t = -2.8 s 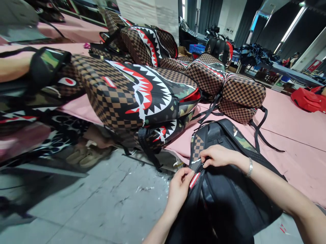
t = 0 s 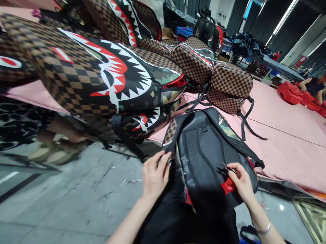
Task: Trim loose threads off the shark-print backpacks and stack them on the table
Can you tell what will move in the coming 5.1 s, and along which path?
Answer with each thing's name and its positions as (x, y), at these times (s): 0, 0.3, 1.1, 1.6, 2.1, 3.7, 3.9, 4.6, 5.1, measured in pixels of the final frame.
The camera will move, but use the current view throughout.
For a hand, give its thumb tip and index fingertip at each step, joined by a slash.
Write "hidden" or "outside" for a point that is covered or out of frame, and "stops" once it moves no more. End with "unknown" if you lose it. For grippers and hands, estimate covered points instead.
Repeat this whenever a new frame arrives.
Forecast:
checkered shark-print backpack with black padded back: (209, 157) (210, 159) (210, 164) (214, 166) (212, 166) (224, 144) (223, 153) (214, 169) (211, 167)
small black thread snips: (227, 169) (240, 182) (260, 201) (256, 199) (220, 156) (270, 186) (259, 182) (258, 196) (268, 201)
left hand: (170, 164)/(171, 153) (188, 167)/(185, 162) (179, 176)/(175, 168) (215, 161)/(210, 161) (208, 158)/(209, 158) unknown
right hand: (229, 171)/(228, 167) (241, 185)/(240, 180) (254, 194)/(251, 192) (252, 195)/(251, 190) (223, 155)/(223, 158) (266, 194)/(260, 183) (249, 184)/(246, 183) (244, 192)/(245, 186) (263, 203)/(263, 187)

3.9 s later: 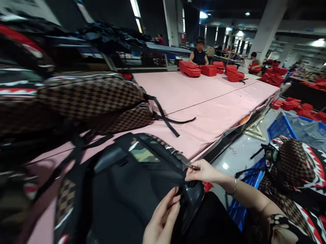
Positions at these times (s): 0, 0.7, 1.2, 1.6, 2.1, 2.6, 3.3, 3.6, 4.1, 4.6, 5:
checkered shark-print backpack with black padded back: (130, 193) (132, 220) (127, 222) (126, 220) (126, 219) (128, 219) (133, 216) (132, 216) (133, 216) stops
small black thread snips: (193, 167) (193, 182) (202, 175) (189, 177) (186, 178) (184, 181) (186, 199) (184, 199) (184, 175) (177, 181) (177, 179)
left hand: (178, 207)/(175, 192) (182, 207)/(174, 193) (181, 196)/(180, 185) (182, 196)/(182, 187) (183, 196)/(183, 189) (184, 196)/(182, 187) (163, 188)/(157, 202) (163, 187)/(160, 194) (162, 193)/(158, 184) stops
right hand: (183, 181)/(186, 179) (178, 197)/(182, 187) (200, 182)/(194, 170) (194, 175)/(190, 174) (190, 176)/(189, 175) (185, 180)/(181, 181) (187, 188)/(188, 192) (185, 188)/(185, 193) (187, 175)/(184, 174) (177, 184)/(176, 181) (178, 177)/(177, 175)

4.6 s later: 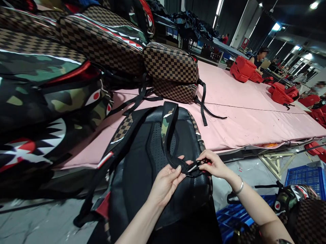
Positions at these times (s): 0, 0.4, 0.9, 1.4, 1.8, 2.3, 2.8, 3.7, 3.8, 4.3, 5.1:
small black thread snips: (199, 164) (198, 162) (198, 162) (198, 163) (194, 165) (197, 166) (199, 163) (198, 165) (206, 159) (206, 182) (204, 175)
left hand: (185, 167)/(183, 156) (184, 167)/(183, 157) (184, 167)/(183, 156) (185, 167)/(183, 157) (184, 167)/(183, 156) (184, 166)/(183, 156) (185, 166)/(184, 156) (185, 166)/(183, 156) (186, 166)/(183, 157) (187, 167)/(184, 159) (194, 170)/(188, 164)
right hand: (198, 167)/(197, 163) (201, 161)/(199, 159) (201, 163)/(199, 160) (199, 165)/(197, 162) (197, 167)/(196, 163) (199, 167)/(198, 164) (197, 165)/(195, 162) (201, 164)/(201, 163) (206, 160)/(204, 158) (200, 173)/(202, 175) (203, 173)/(202, 173)

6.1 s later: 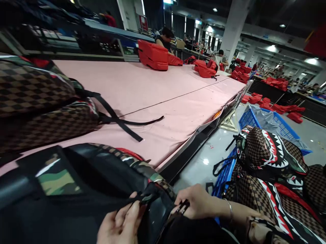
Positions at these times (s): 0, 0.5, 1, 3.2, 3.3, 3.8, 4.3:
checkered shark-print backpack with black padded back: (76, 200) outside outside outside outside outside outside
small black thread snips: (182, 207) outside outside (153, 211) (144, 224) outside outside
left hand: (136, 205)/(127, 217) (151, 208)/(154, 196) (129, 209)/(122, 222) unknown
right hand: (173, 211)/(174, 208) outside outside (156, 215)/(149, 211) (140, 240)/(133, 230) outside outside

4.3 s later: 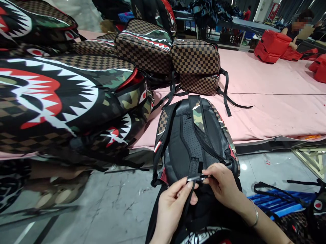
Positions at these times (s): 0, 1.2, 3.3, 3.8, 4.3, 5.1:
checkered shark-print backpack with black padded back: (195, 141) (195, 145) (211, 133) (232, 136) (235, 131) (211, 139)
small black thread snips: (200, 178) (211, 168) (221, 129) (252, 133) (229, 144) (206, 155)
right hand: (205, 179)/(203, 176) (214, 171)/(212, 165) (212, 129)/(213, 133) (229, 141)/(220, 136) unknown

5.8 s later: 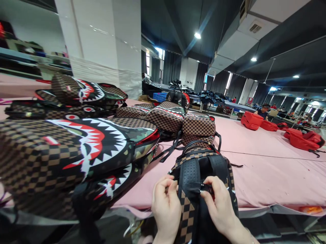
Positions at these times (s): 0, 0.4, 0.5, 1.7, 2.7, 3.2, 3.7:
checkered shark-print backpack with black padded back: (204, 191) (203, 191) (204, 190) (213, 192) (214, 193) (217, 186) (218, 190)
small black thread snips: (202, 188) (192, 185) (211, 178) (228, 179) (197, 177) (209, 174) (200, 176)
left hand: (172, 182)/(174, 185) (174, 182)/(175, 186) (179, 187)/(181, 190) (184, 178)/(185, 182) (189, 174)/(187, 176) (192, 170)/(190, 172) (194, 171)/(191, 174)
right hand: (203, 193)/(204, 185) (199, 185)/(199, 189) (205, 181)/(206, 179) (223, 181)/(225, 173) (199, 181)/(202, 184) (208, 178)/(210, 175) (202, 181)/(207, 183)

